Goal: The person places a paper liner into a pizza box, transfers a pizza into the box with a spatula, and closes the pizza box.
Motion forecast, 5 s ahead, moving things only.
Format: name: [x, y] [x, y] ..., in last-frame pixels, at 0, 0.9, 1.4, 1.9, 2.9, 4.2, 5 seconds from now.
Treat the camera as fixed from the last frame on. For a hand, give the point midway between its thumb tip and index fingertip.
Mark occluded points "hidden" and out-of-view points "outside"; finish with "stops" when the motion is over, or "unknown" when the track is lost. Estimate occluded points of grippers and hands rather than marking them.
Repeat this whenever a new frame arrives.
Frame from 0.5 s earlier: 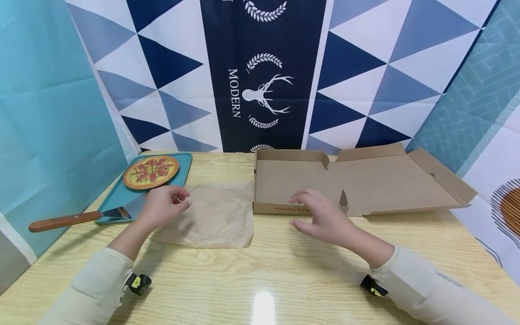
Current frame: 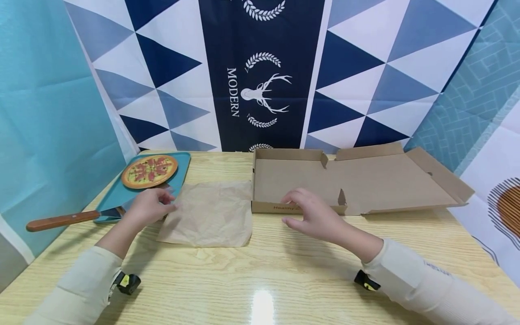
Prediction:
beige paper liner: [210, 213] [210, 213] [205, 209] [198, 193] [229, 173] [251, 161] [257, 162]
left hand: [184, 205] [178, 224] [175, 216] [168, 206] [197, 190] [224, 158] [233, 154]
right hand: [291, 212] [278, 222] [272, 224] [267, 221] [274, 180] [303, 174] [333, 177]

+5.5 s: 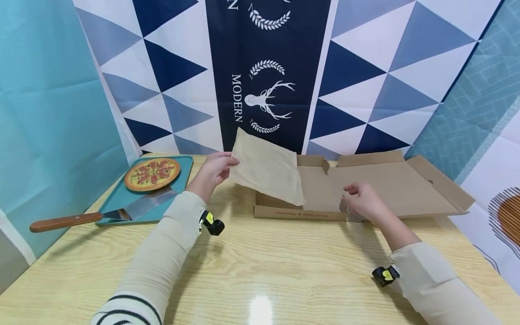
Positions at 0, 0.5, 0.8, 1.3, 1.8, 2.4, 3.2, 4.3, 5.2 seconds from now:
beige paper liner: [267, 167] [279, 173] [287, 177] [290, 184] [292, 186] stops
left hand: [246, 157] [262, 163] [271, 167] [267, 174] [270, 174] [271, 188] [294, 207] [291, 204] [291, 191]
right hand: [351, 193] [349, 203] [350, 203] [350, 203] [350, 203] [350, 203] [350, 204] [350, 202] [336, 191]

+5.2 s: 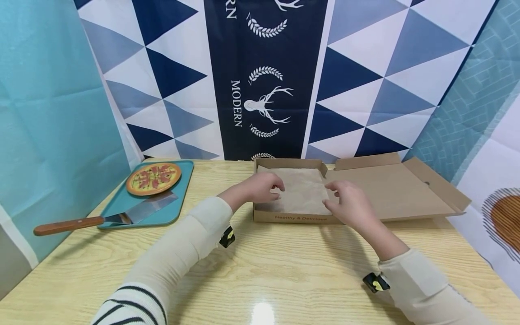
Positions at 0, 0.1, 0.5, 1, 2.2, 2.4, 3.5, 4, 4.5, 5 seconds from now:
left hand: [290, 194] [288, 193] [278, 191] [266, 191] [229, 195] [222, 196] [195, 203] [186, 204] [181, 204] [173, 205]
right hand: [334, 193] [332, 193] [325, 192] [316, 195] [286, 201] [278, 203] [244, 214] [231, 214] [213, 216] [199, 214]

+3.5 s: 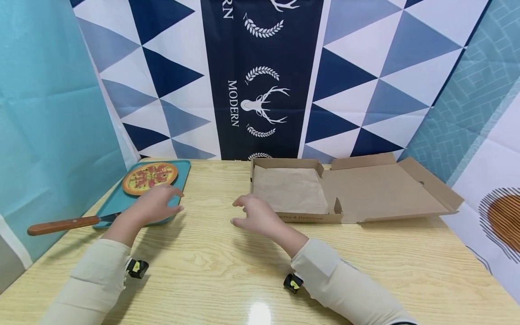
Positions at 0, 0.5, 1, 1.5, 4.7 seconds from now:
left hand: [192, 203] [183, 203] [177, 204] [169, 205] unknown
right hand: [241, 213] [228, 213] [210, 215] [195, 214] [186, 209]

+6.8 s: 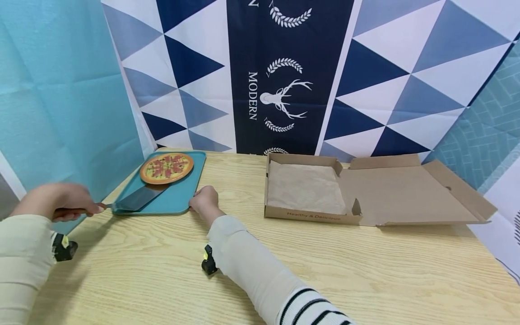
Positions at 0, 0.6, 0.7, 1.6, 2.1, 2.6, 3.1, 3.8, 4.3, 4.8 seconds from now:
metal spatula with wooden handle: hidden [125, 210] [126, 211] [139, 197] [145, 191] [151, 185] [157, 182] [158, 186] [157, 192] [150, 192]

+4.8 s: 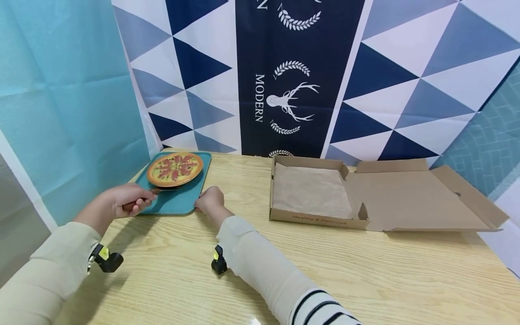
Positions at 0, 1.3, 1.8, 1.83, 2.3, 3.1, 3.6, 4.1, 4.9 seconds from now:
small round pizza: [175, 169] [199, 172] [209, 171] [209, 171] [214, 172] [223, 170] [229, 169] [238, 168] [255, 167]
metal spatula with wooden handle: [156, 191] [178, 195] [187, 193] [187, 193] [192, 194] [201, 192] [205, 192] [213, 190] [229, 186]
left hand: [165, 201] [180, 207] [188, 207] [188, 206] [193, 207] [200, 206] [208, 204] [217, 202] [229, 200]
right hand: [205, 203] [236, 213] [259, 209] [261, 209] [287, 209] [307, 203] [323, 201] [340, 201] [366, 203]

